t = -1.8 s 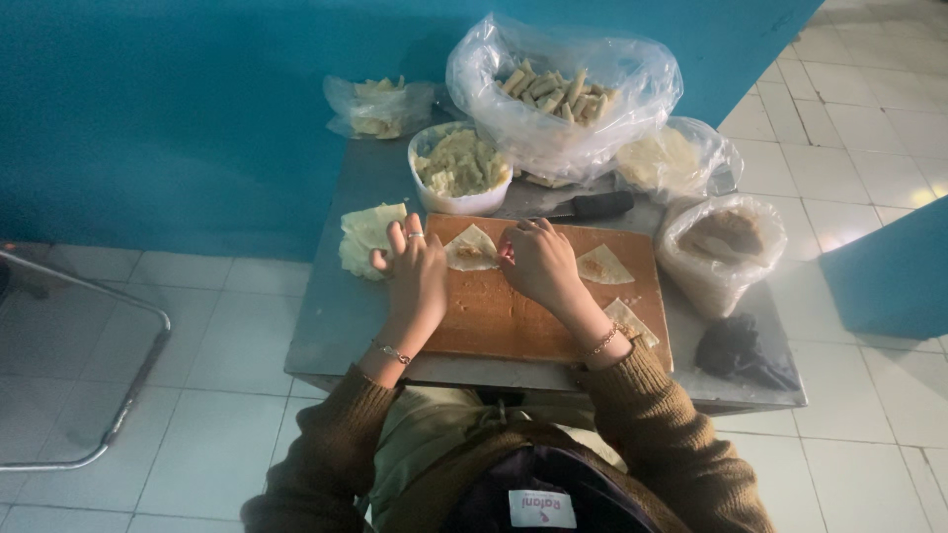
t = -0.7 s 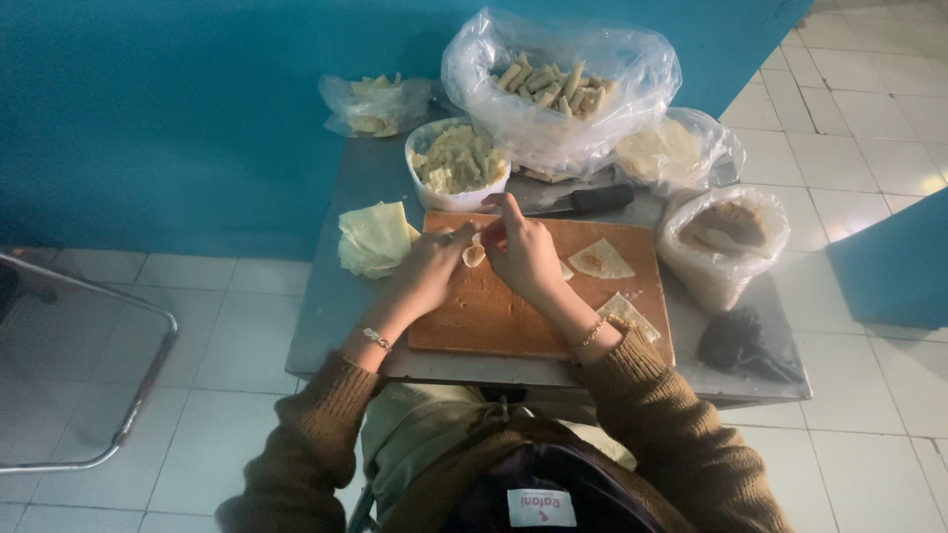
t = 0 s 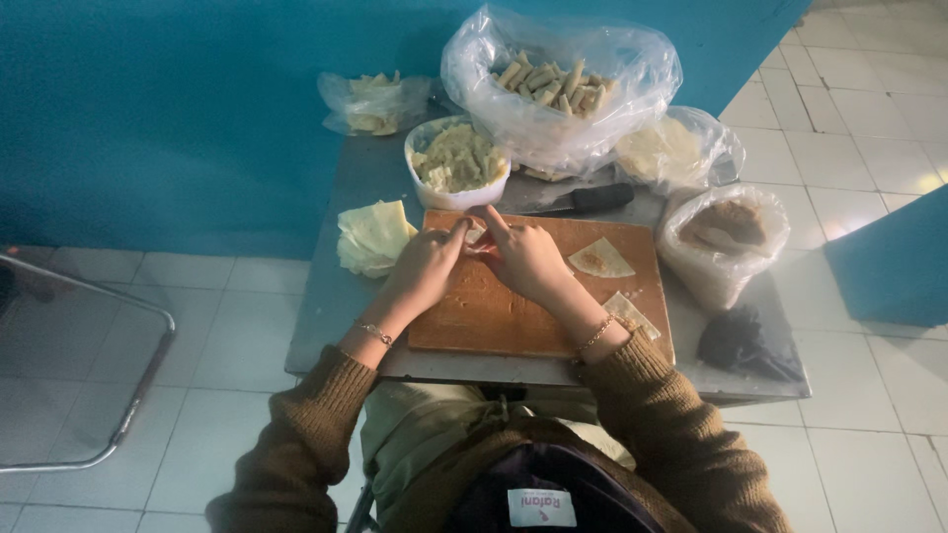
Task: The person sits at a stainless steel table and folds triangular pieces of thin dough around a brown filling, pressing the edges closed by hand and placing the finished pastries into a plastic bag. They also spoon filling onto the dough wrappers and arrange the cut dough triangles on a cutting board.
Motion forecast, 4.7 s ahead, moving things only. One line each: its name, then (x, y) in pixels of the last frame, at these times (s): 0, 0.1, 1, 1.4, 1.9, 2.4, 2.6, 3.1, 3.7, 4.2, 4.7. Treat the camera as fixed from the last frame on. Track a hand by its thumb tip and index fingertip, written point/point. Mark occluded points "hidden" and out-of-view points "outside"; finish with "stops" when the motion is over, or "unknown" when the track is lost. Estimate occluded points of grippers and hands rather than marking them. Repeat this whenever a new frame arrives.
triangular dough wrapper with filling: (474, 237) (474, 234) (475, 243) (474, 237) (471, 229) (470, 229) (471, 229) (467, 219) (465, 213) (572, 52) hidden
left hand: (456, 254)/(472, 216) (454, 251)/(474, 210) (471, 251)/(481, 235) (463, 243)/(464, 239) (457, 243)/(461, 243) (454, 246)/(457, 244) (459, 234)/(467, 226) (457, 233)/(465, 218) (453, 226)/(456, 219) (516, 271)/(511, 272) (589, 327)/(579, 315)
right hand: (477, 255)/(474, 205) (481, 251)/(479, 206) (470, 239)/(471, 235) (475, 255)/(473, 238) (478, 245)/(472, 237) (484, 244)/(477, 238) (478, 232)/(475, 229) (490, 232)/(465, 220) (466, 220)/(470, 207) (588, 82)/(597, 47) (656, 325)/(661, 315)

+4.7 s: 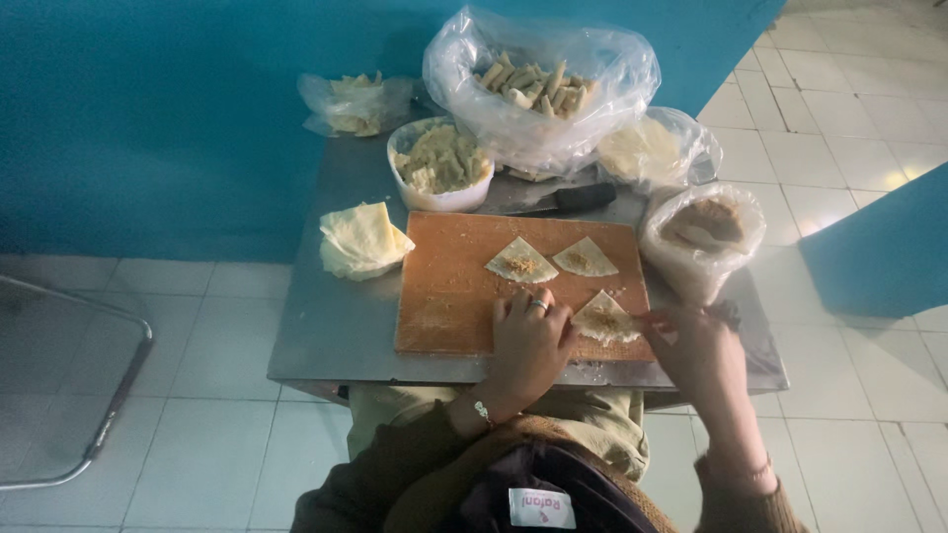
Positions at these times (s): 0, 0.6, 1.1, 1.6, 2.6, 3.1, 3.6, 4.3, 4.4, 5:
left hand: (574, 326)/(564, 314) (582, 317)/(593, 294) (602, 316)/(612, 281) (596, 334)/(615, 304) (586, 322)/(614, 302) (576, 311)/(584, 309) (589, 326)/(584, 322) (574, 322)/(575, 324) (578, 320)/(578, 323) (582, 316)/(580, 309)
right hand: (640, 323)/(645, 313) (635, 334)/(643, 320) (628, 337)/(654, 300) (620, 317)/(663, 272) (611, 325)/(647, 275) (603, 319)/(604, 308) (612, 335)/(615, 315) (606, 333)/(609, 316) stops

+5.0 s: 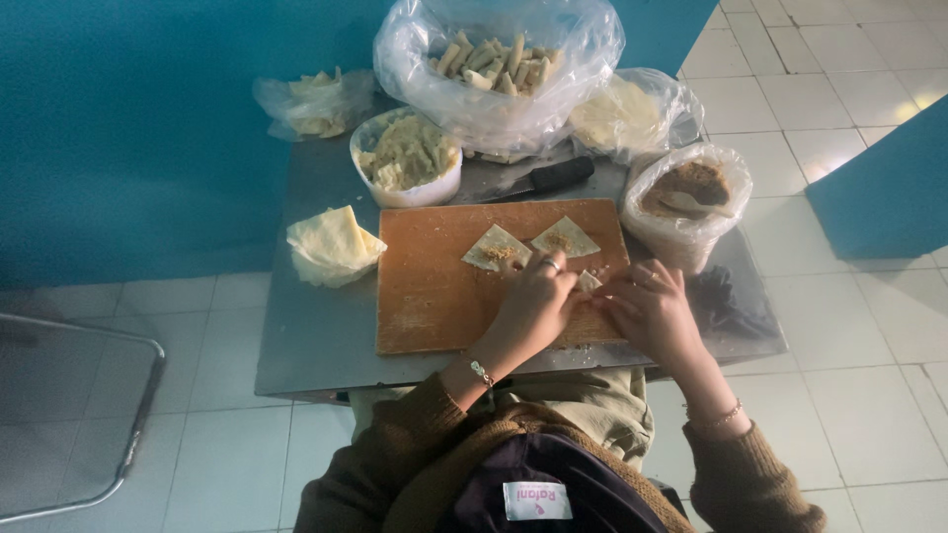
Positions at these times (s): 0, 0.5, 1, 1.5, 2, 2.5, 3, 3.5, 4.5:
triangular dough wrapper with filling: (587, 286) (586, 286) (584, 284) (586, 282) (585, 282) (583, 281) (579, 281) (573, 269) hidden
left hand: (576, 294)/(574, 288) (574, 292)/(569, 286) (579, 295)/(577, 290) (561, 300)/(574, 289) (561, 294)/(567, 295) (575, 287)/(571, 288) (560, 289)/(567, 284) (543, 268)/(563, 241) (481, 254)/(477, 254)
right hand: (599, 306)/(603, 297) (597, 298)/(606, 281) (605, 303)/(600, 291) (605, 298)/(599, 286) (602, 304)/(595, 292) (598, 300)/(592, 287) (598, 295)/(585, 281) (594, 281)/(590, 267) (559, 125)/(556, 96)

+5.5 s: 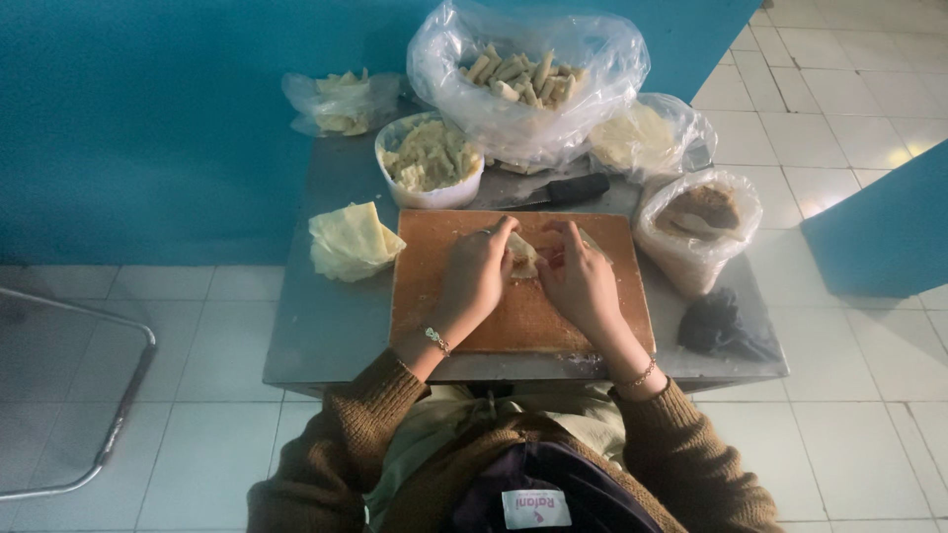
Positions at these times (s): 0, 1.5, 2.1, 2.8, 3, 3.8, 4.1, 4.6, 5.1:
triangular dough wrapper with filling: (520, 256) (524, 256) (513, 250) (515, 247) (510, 245) (513, 245) (513, 240) (510, 230) (509, 217)
left hand: (505, 252)/(515, 226) (507, 263)/(524, 235) (502, 255)/(505, 252) (509, 257)/(512, 246) (507, 259)/(499, 253) (518, 253)/(508, 253) (498, 256)/(492, 253) (488, 240)/(499, 225) (485, 218)/(492, 195)
right hand: (539, 262)/(548, 227) (523, 276)/(523, 214) (526, 256)/(522, 247) (525, 267)/(523, 255) (526, 261)/(522, 252) (520, 263)/(523, 249) (526, 255)/(522, 249) (534, 245)/(516, 228) (518, 225)/(506, 213)

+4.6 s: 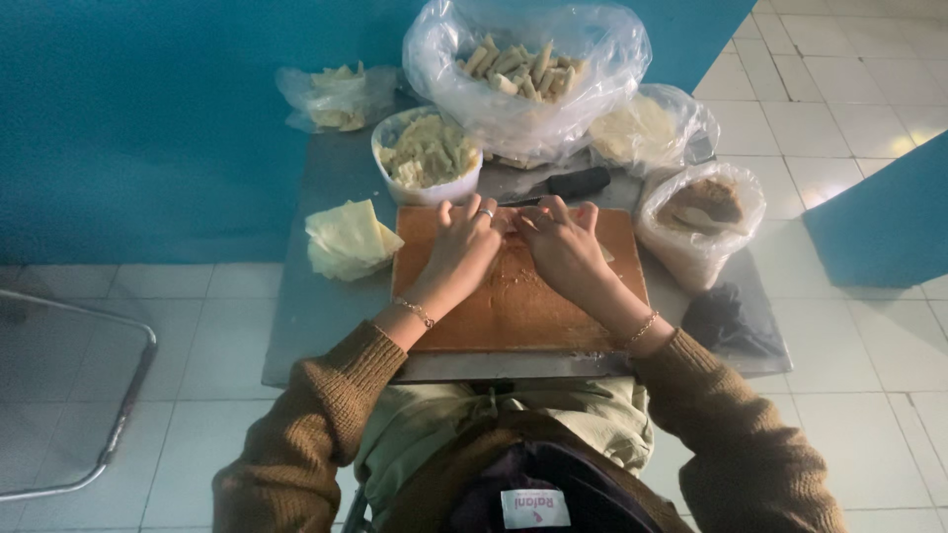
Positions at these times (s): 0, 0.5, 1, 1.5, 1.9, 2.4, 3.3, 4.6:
triangular dough wrapper with filling: (510, 227) (507, 211) (519, 189) hidden hidden hidden hidden hidden
triangular dough wrapper with filling: (606, 255) (606, 255) (606, 255) (606, 255) (581, 248) (580, 247) (591, 247) (587, 256)
left hand: (488, 236)/(499, 220) (484, 214)/(492, 190) (479, 189)/(484, 170) (542, 236)/(533, 225) (553, 240)/(544, 235) (544, 235)/(553, 226) (560, 236)/(567, 204) (559, 248)/(594, 218)
right hand: (534, 240)/(516, 223) (518, 220)/(506, 208) (537, 187)/(519, 169) (539, 55)/(535, 10) (603, 245)/(614, 237) (594, 253)/(607, 246) (587, 252)/(605, 214) (580, 256)/(591, 203)

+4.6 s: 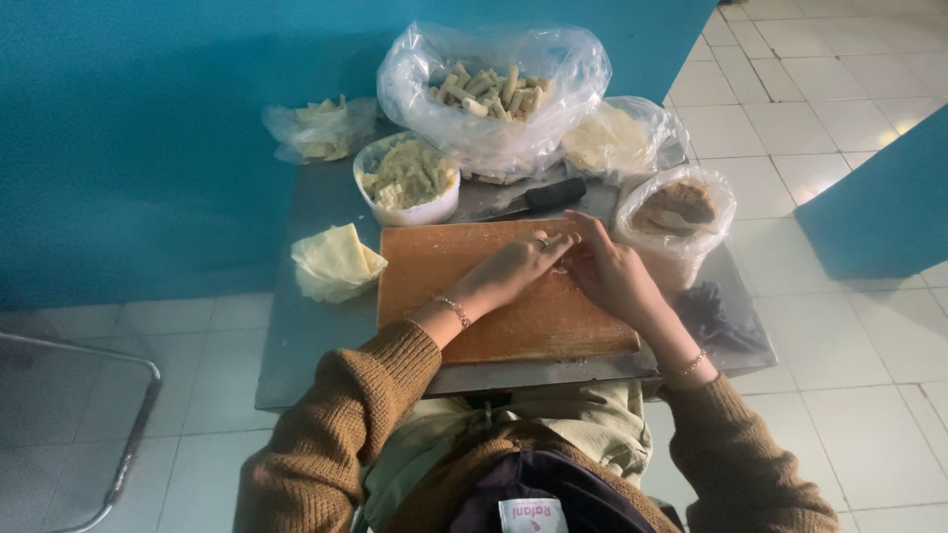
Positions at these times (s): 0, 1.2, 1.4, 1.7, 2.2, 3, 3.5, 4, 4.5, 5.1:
triangular dough wrapper with filling: (563, 264) (559, 249) (562, 248) (563, 250) (560, 243) (565, 247) (556, 240) (559, 230) (567, 224) hidden
left hand: (547, 260)/(578, 227) (552, 239)/(546, 246) (550, 259)/(544, 248) (557, 247)/(559, 242) (540, 250)/(539, 249) (547, 248)/(554, 242) (548, 242)/(546, 245) (541, 232)/(557, 225) (404, 234)/(409, 212) (348, 242)/(330, 237)
right hand: (567, 266)/(574, 213) (567, 248)/(555, 221) (575, 251)/(564, 222) (564, 263)/(564, 245) (565, 256)/(568, 249) (571, 254)/(577, 239) (570, 249)/(567, 239) (579, 237)/(567, 226) (567, 225)/(568, 218) (508, 149)/(516, 86)

